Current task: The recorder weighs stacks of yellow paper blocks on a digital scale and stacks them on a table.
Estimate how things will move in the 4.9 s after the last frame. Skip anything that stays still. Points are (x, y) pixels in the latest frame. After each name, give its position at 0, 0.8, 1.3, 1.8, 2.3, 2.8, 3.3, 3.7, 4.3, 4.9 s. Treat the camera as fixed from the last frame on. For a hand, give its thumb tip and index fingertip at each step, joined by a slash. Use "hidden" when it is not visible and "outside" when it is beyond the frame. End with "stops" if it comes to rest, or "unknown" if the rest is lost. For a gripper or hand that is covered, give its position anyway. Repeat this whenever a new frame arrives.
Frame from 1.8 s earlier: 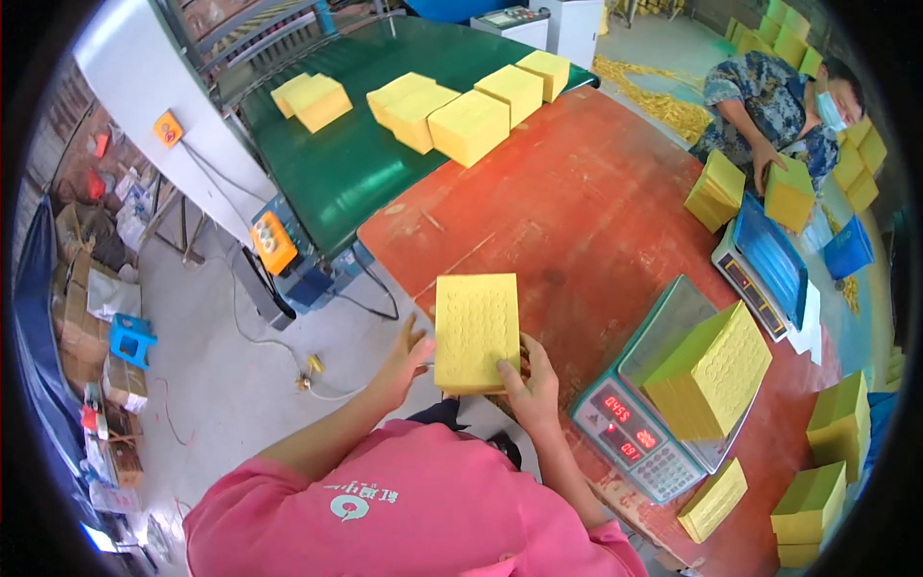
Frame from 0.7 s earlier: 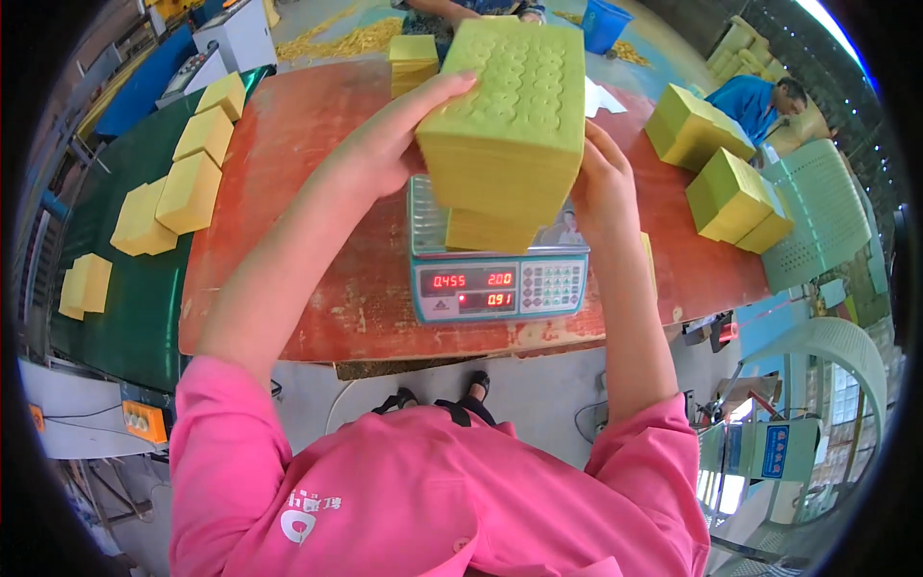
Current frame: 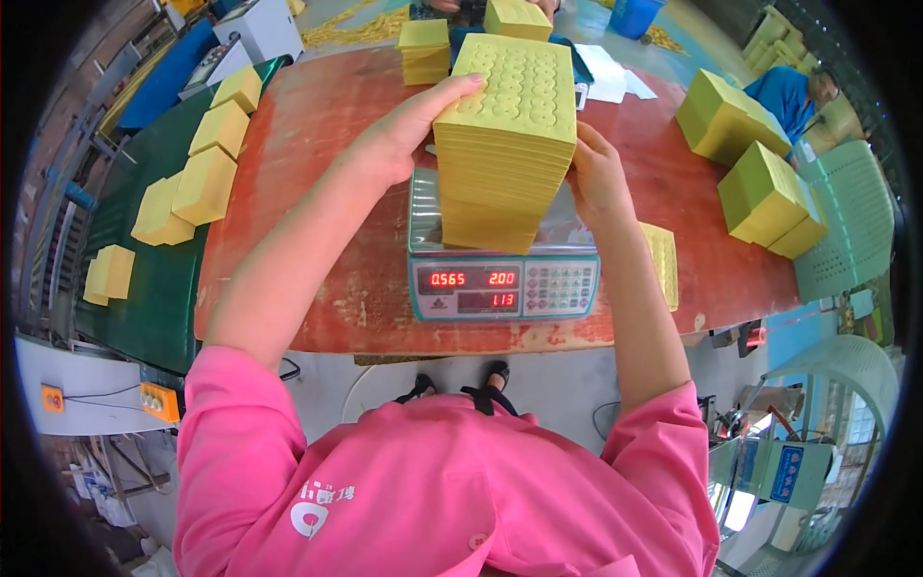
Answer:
yellow paper block: (505, 118) (507, 126) (516, 137) (516, 137) (516, 137) (516, 137) (499, 96) (530, 154) (580, 155) (715, 157)
yellow paper block: (493, 216) (492, 212) (509, 186) (509, 186) (509, 186) (509, 186) (496, 187) (524, 250) (594, 232) (707, 205)
left hand: (482, 81)/(483, 100) (425, 106)/(458, 116) (416, 140)/(432, 140) (333, 315)/(352, 301) (340, 263)/(361, 252) (366, 167)/(392, 163) (449, 107)/(470, 116) (455, 124)/(485, 134) (549, 118)/(550, 136) (714, 143)/(704, 156)
right hand: (559, 130)/(548, 116) (574, 146)/(561, 131) (571, 170)/(553, 163) (626, 269)/(608, 264) (617, 288)/(602, 283) (614, 279)/(600, 269) (560, 158)/(543, 145) (574, 245)/(574, 220) (612, 267)/(586, 253) (718, 222)/(702, 216)

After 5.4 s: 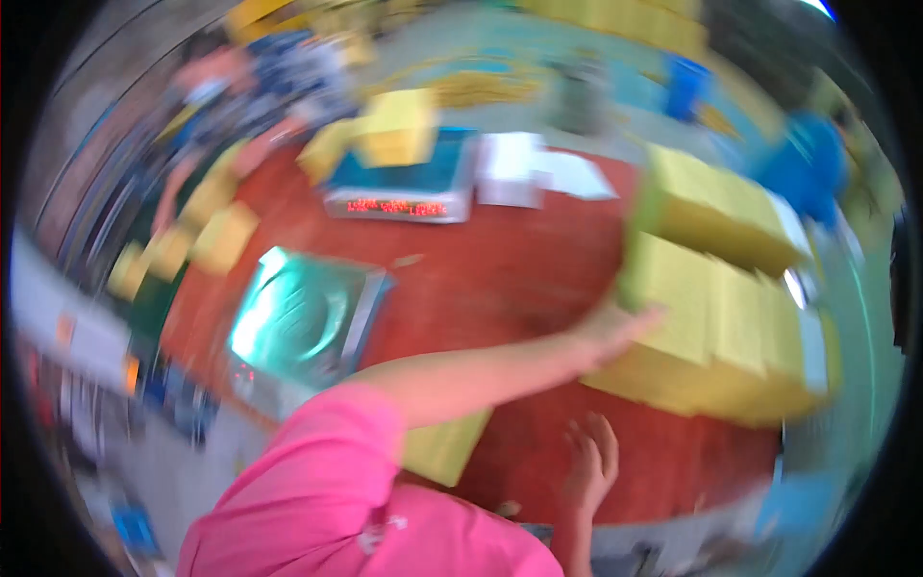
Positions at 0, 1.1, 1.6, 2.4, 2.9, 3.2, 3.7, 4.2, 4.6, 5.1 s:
yellow paper block: (669, 296) hidden hidden hidden hidden hidden hidden hidden hidden (644, 322)
yellow paper block: (643, 368) hidden hidden hidden hidden hidden hidden hidden hidden (367, 379)
yellow paper block: (134, 277) (134, 277) (134, 277) (134, 277) (134, 277) (134, 277) (134, 277) (134, 277) (134, 277) (162, 290)
yellow paper block: (157, 254) (157, 254) (157, 254) (157, 254) (157, 254) (172, 250) (188, 237) (198, 229) (199, 233) (206, 230)
left hand: (660, 310)/(661, 300) (140, 378)/(140, 377) (150, 379)/(144, 372) (143, 380)/(144, 375) (142, 380)/(142, 375) (141, 379)/(141, 375) (140, 379)/(140, 373) (140, 381)/(140, 374) (138, 381)/(139, 374) (130, 345)/(135, 344)
right hand: (592, 440)/(600, 417) (192, 379)/(189, 378) (198, 369)/(196, 370) (186, 359)/(185, 362) (201, 274)/(212, 257) (205, 263)/(214, 246) (210, 246)/(220, 232) (212, 243)/(222, 228) (207, 245)/(221, 235) (194, 257)/(203, 260)

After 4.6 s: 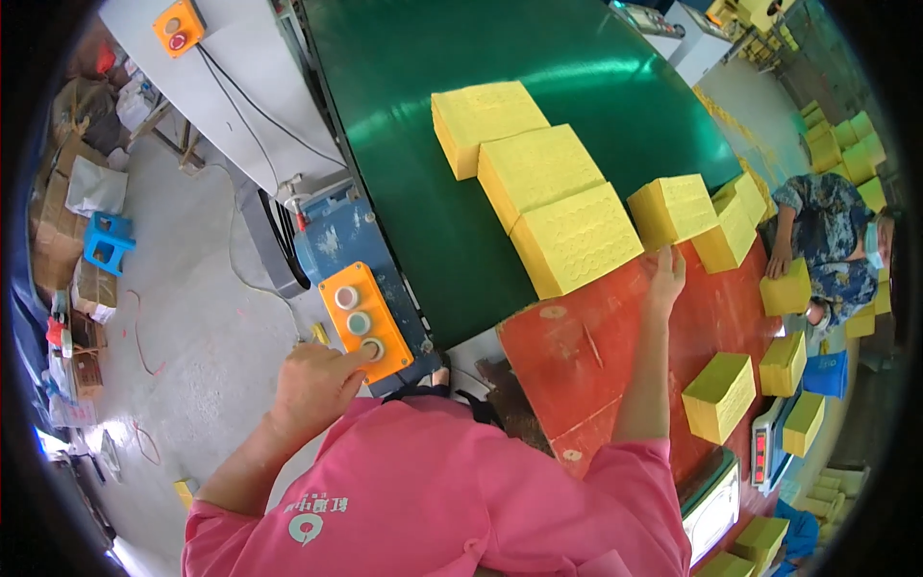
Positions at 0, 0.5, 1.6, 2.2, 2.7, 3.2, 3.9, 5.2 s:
yellow paper block: (577, 239) (599, 267) (631, 455) (604, 494) (716, 545) (721, 537) (723, 525) (723, 525)
yellow paper block: (538, 170) (538, 170) (538, 170) (538, 170) (538, 170) (538, 170) (570, 216) (637, 503)
yellow paper block: (672, 212) (683, 227) stops
left hand: (357, 373)/(368, 359) (418, 323)/(416, 302) (630, 420)/(667, 384) (620, 469)/(624, 448) (714, 526)/(714, 524) (703, 495)/(694, 495) (535, 190)/(512, 185) (584, 477)/(560, 426)
right hand: (664, 246)/(674, 244) (663, 267)/(641, 252) (603, 513)/(605, 494) (563, 529)/(580, 502) outside (716, 557)/(729, 547) (602, 172)/(617, 159) (607, 492)/(633, 476)

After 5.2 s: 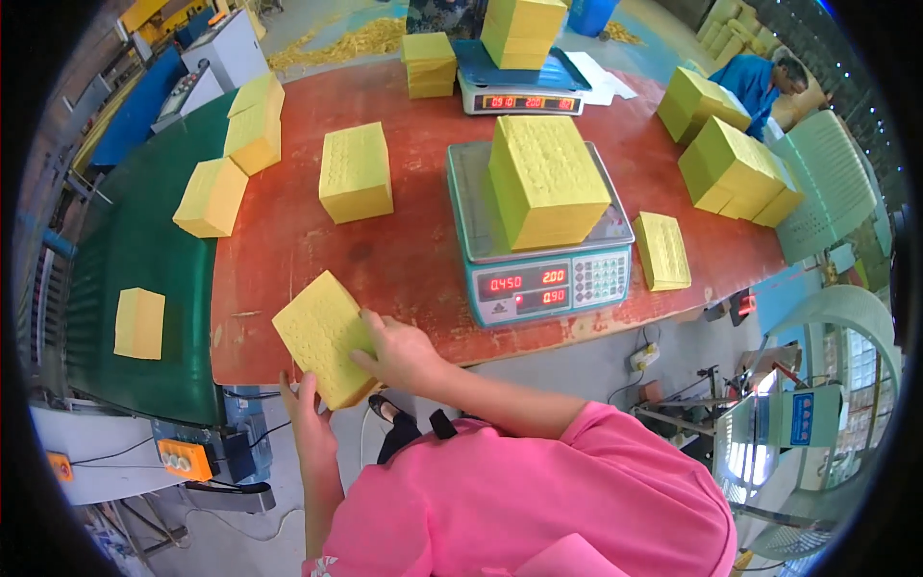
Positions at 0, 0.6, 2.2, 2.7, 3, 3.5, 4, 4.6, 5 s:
yellow paper block: (547, 182) (547, 182) (547, 182) (541, 201) (552, 196) (552, 196) (552, 196) (570, 232) (638, 249)
yellow paper block: (329, 340) (343, 363) (565, 128) (544, 121) (562, 144) (562, 144) (562, 144) (566, 157) (634, 180)
left hand: (308, 378)/(289, 371) (329, 395)/(333, 376) (534, 104)/(519, 122) (496, 113)/(504, 120) (360, 237)/(395, 215) (358, 299)/(396, 267) (409, 139)/(447, 155) (546, 116)/(545, 133) (637, 143)/(629, 161)
right hand: (358, 354)/(370, 314) (382, 387)/(382, 341) (600, 143)/(577, 141) (591, 118)/(560, 117) (662, 193)/(633, 180) (670, 221)/(639, 205) (642, 183)/(615, 170) (605, 242)/(593, 226) (646, 256)/(621, 251)

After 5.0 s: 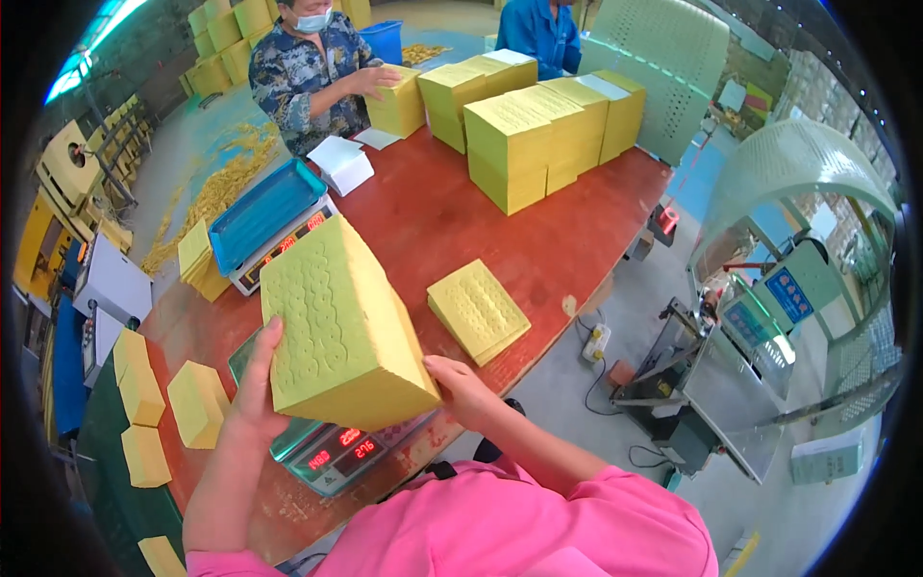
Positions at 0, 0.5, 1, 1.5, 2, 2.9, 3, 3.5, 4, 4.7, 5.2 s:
yellow paper block: (398, 369) (463, 216) (475, 200) hidden hidden hidden hidden (424, 236) stops
yellow paper block: (332, 320) (423, 175) (463, 153) hidden hidden (440, 169) stops
yellow paper block: (162, 557) (162, 557) (162, 557) (162, 557) (164, 558) (243, 519) (267, 519) (295, 531) (297, 336) (279, 377) (282, 365)
left hand: (273, 318)/(309, 312) (406, 165)/(417, 176) (455, 151)/(435, 159) (203, 481)/(213, 469) (158, 572)/(162, 573) (218, 522)/(212, 512) (240, 520)/(226, 505) (252, 533)/(243, 516) (265, 358)/(279, 329) (148, 474)/(144, 472) (150, 447)/(156, 444)
right hand: (428, 356)/(405, 363) (484, 205)/(471, 210) (525, 233)/(509, 234) (314, 419)/(308, 422) (167, 543)/(166, 537) (264, 519)/(253, 505) (312, 523)/(301, 507) (343, 552)/(319, 530) (286, 370)/(259, 339) (225, 431)/(204, 408) (221, 502)/(207, 491)

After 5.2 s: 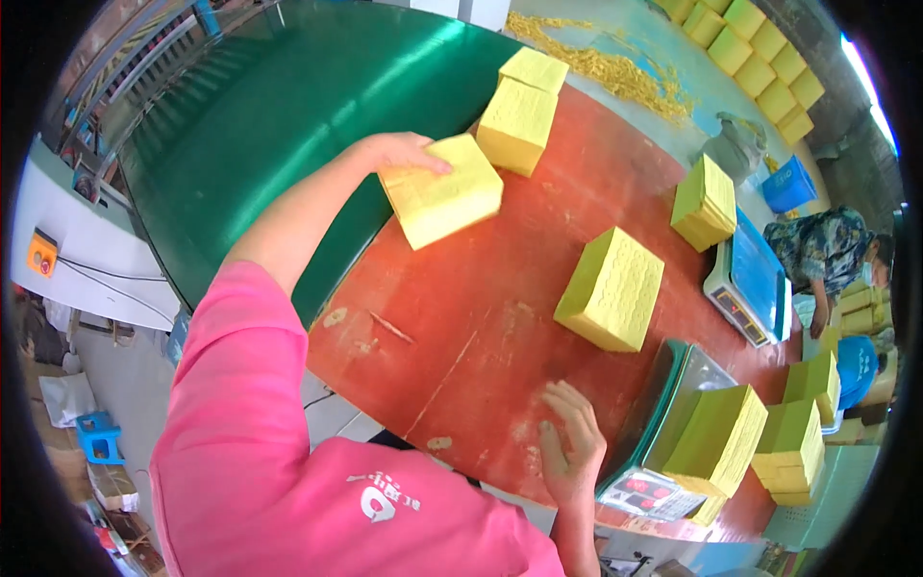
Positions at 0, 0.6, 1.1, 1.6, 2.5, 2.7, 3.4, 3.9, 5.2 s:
yellow paper block: (441, 190) (493, 467) (463, 492) (653, 525) (778, 458) (776, 458) (775, 413) (774, 438) (774, 438)
left hand: (451, 173)/(447, 172) (421, 457)/(395, 413) (425, 497)/(435, 478) (557, 517)/(582, 486) (783, 438)/(753, 404) (779, 439)/(749, 405) (742, 380)/(748, 376) (583, 456)/(589, 429) (699, 423)/(692, 405)
right hand: (545, 425)/(549, 400) (519, 463)/(528, 433) (485, 501)/(504, 477) (663, 515)/(655, 473) (773, 430)/(765, 413) (769, 433)/(764, 413) (775, 398)/(750, 373) (708, 522)/(708, 501) (717, 507)/(717, 496)

